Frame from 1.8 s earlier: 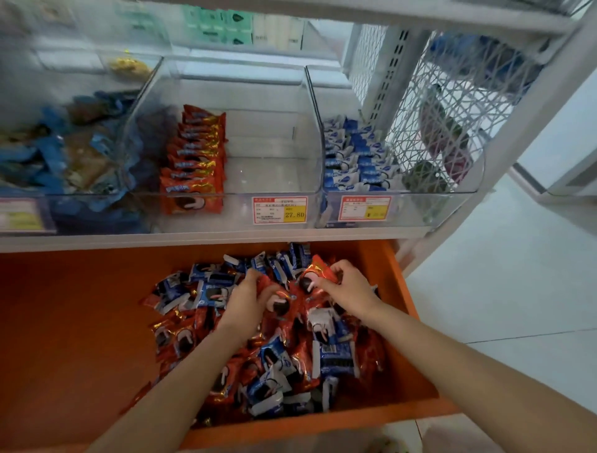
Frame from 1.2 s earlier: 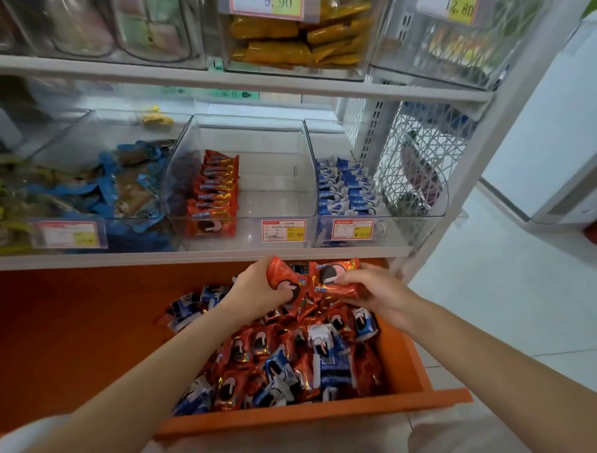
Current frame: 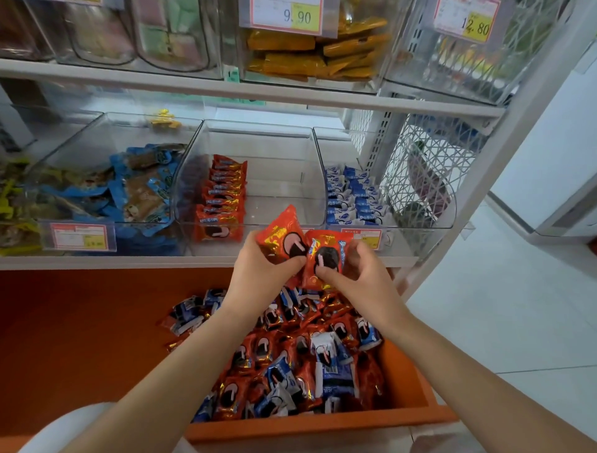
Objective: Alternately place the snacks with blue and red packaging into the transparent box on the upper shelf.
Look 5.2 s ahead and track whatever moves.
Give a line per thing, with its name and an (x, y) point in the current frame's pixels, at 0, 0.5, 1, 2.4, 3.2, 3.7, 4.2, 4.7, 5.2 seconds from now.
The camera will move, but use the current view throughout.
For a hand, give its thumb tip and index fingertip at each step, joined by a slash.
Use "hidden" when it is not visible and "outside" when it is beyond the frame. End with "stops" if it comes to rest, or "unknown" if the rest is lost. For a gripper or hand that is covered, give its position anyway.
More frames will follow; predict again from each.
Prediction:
red snack packet: (326, 257) (308, 252) (230, 198) hidden hidden hidden hidden hidden hidden
red snack packet: (284, 242) (208, 211) (160, 189) (167, 197) (235, 195) (223, 218) (222, 236) (222, 239) (217, 239)
left hand: (306, 255)/(280, 227) (216, 216)/(194, 193) (175, 196)/(147, 181) (178, 197)/(154, 184) (209, 219)/(201, 191) (208, 239)/(202, 205) (211, 236)/(205, 208) stops
right hand: (314, 267)/(330, 246) (300, 261)/(311, 239) (230, 205)/(231, 185) (220, 175)/(213, 182) (238, 201)/(241, 184) (220, 228)/(226, 220) (221, 228)/(217, 226) (208, 222)/(224, 232) (208, 209)/(222, 232)

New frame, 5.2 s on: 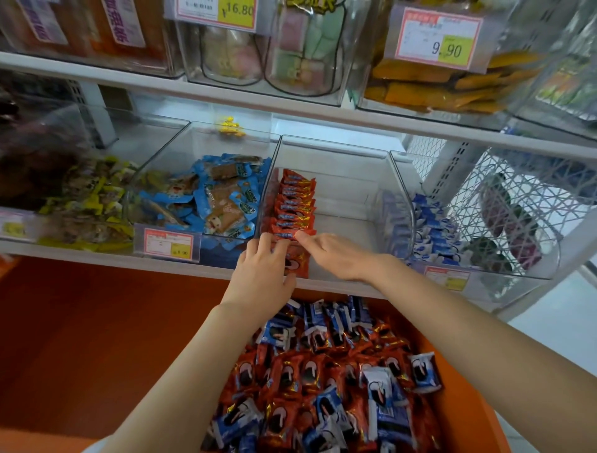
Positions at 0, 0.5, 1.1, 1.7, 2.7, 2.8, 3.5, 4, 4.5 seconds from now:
blue and white snack packet: (378, 388) (378, 388) (378, 388) (379, 380) (435, 355) (444, 351) (489, 343) (472, 330) (503, 240)
blue and white snack packet: (329, 404) (329, 404) (329, 404) (329, 404) (362, 340) (372, 328) (427, 314) (449, 300) (416, 290)
left hand: (295, 263)/(291, 231) (277, 295)/(282, 254) (322, 372)/(323, 354) (330, 408)/(335, 387) (367, 346)/(360, 331) (383, 337)/(373, 327) (447, 336)/(430, 310) (449, 317)/(457, 301) (412, 297)/(414, 278)
right hand: (293, 230)/(296, 253) (335, 287)/(325, 263) (382, 369)/(374, 341) (375, 391)/(367, 363) (422, 352)/(427, 327) (428, 348)/(435, 323) (485, 346)/(469, 313) (464, 339)/(457, 302) (512, 245)/(506, 223)

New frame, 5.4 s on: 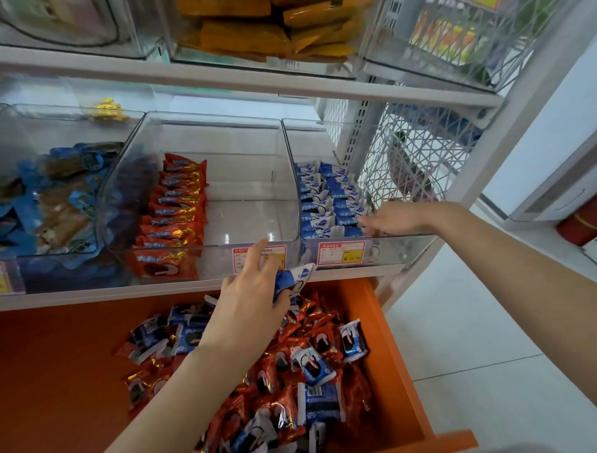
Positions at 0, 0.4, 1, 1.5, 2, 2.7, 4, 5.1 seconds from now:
blue and white snack packet: (294, 279) (292, 277) (313, 286) (309, 296) (377, 224) (365, 161) (356, 170) (358, 173)
left hand: (290, 283)/(288, 262) (290, 281)/(287, 261) (300, 269)/(294, 257) (300, 272)/(295, 279) (309, 211)/(307, 200) (309, 201)/(306, 203) (309, 199)/(305, 204) (266, 314)/(291, 280)
right hand: (355, 220)/(368, 240) (359, 218)/(361, 233) (302, 286)/(295, 268) (302, 311)/(300, 282) (371, 230)/(378, 212) (375, 167)/(375, 154) (368, 171)/(361, 155) (349, 322)/(327, 299)

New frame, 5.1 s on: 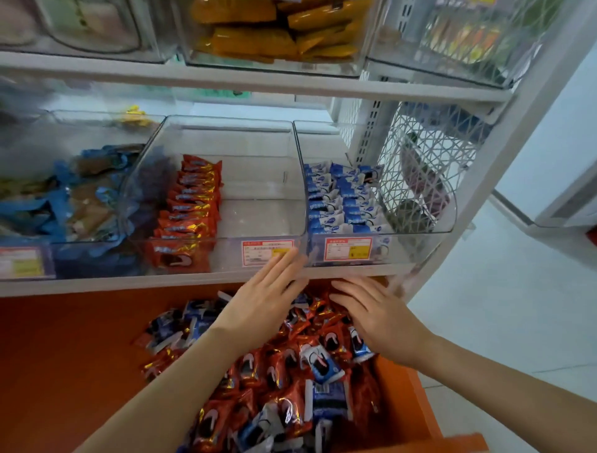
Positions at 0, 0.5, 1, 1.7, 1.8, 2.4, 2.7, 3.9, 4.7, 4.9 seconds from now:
red snack packet: hidden (275, 351) (275, 351) (277, 351) (285, 343) (325, 310) (344, 308) (239, 199) (232, 178) (230, 174)
red snack packet: hidden (251, 364) (251, 364) (248, 364) (251, 355) (274, 302) (289, 294) (188, 209) (129, 177) (126, 176)
left hand: (274, 307)/(299, 275) (247, 350)/(254, 325) (255, 366)/(260, 334) (254, 361)/(256, 342) (257, 357)/(256, 340) (278, 301)/(264, 282) (293, 291)/(282, 273) (196, 204)/(169, 186) (145, 170)/(111, 162) (142, 169)/(110, 161)
right hand: (356, 319)/(334, 295) (292, 344)/(288, 322) (270, 361)/(272, 348) (275, 357)/(284, 335) (281, 350)/(289, 326) (319, 307)/(330, 288) (332, 308)/(337, 276) (255, 207)/(263, 186) (243, 186)/(249, 171) (243, 177)/(245, 161)

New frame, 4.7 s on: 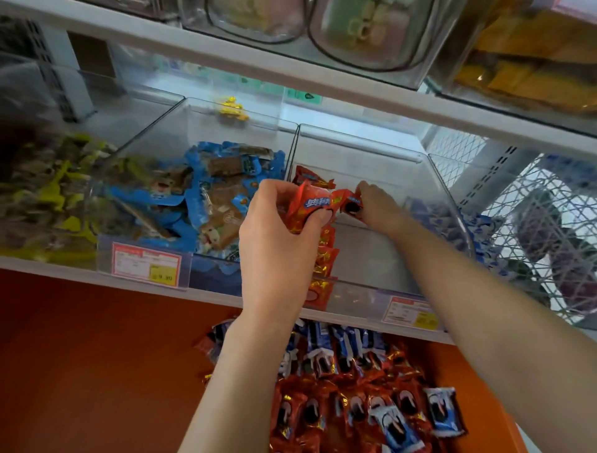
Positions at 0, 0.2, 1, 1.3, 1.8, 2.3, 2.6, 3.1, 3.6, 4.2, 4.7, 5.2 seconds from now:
red snack packet: (351, 204) (349, 198) (346, 189) stops
red snack packet: (315, 207) (309, 205) (311, 202) (316, 205) (334, 235) (385, 220) (367, 217) (356, 205) (348, 201) (348, 202) (353, 206) (353, 206)
left hand: (331, 202)/(310, 191) (327, 200)/(305, 187) (326, 195)/(301, 180) (318, 196)/(297, 175) (344, 226)/(328, 204) (341, 268)/(339, 249) (334, 290)/(326, 285) (336, 286)/(328, 284) (336, 283)/(329, 283) (336, 279)/(330, 282) (332, 300)/(330, 282) (342, 367)/(354, 335)
right hand: (351, 211)/(359, 196) (352, 201)/(357, 184) (349, 191)/(351, 177) (354, 195)/(351, 181) (344, 225)/(332, 213) (387, 226)/(390, 205) (368, 221)/(371, 206) (360, 209)/(359, 196) (357, 202)/(356, 187) (353, 211)/(347, 192) (412, 293)/(402, 273) (417, 389)/(403, 370)

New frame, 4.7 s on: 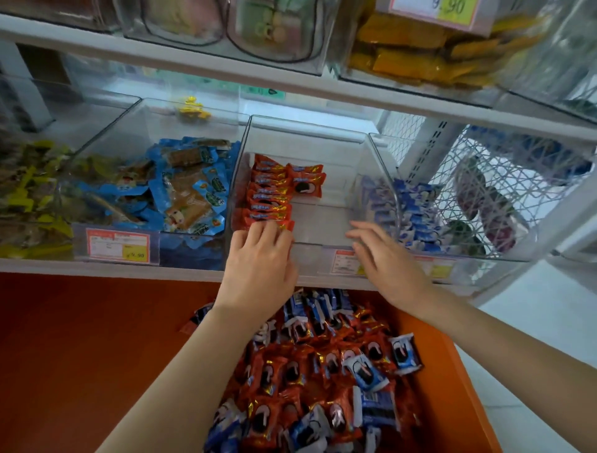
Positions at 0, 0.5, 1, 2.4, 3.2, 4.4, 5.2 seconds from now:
blue and white snack packet: (365, 371) (365, 371) (360, 368) (387, 356) (454, 336) (464, 198) (430, 195)
blue and white snack packet: (309, 430) (309, 430) (309, 430) (310, 387) (401, 350) (431, 197) (427, 187)
left hand: (286, 259)/(283, 245) (300, 314)/(308, 287) (318, 398)/(319, 370) (305, 385)/(302, 379) (399, 342)/(393, 327) (422, 206)/(422, 183) (429, 195)/(436, 177)
right hand: (352, 246)/(345, 233) (369, 328)/(357, 316) (362, 365)/(360, 342) (383, 360)/(382, 338) (453, 333)/(464, 317) (473, 205)/(477, 192) (433, 194)/(435, 184)

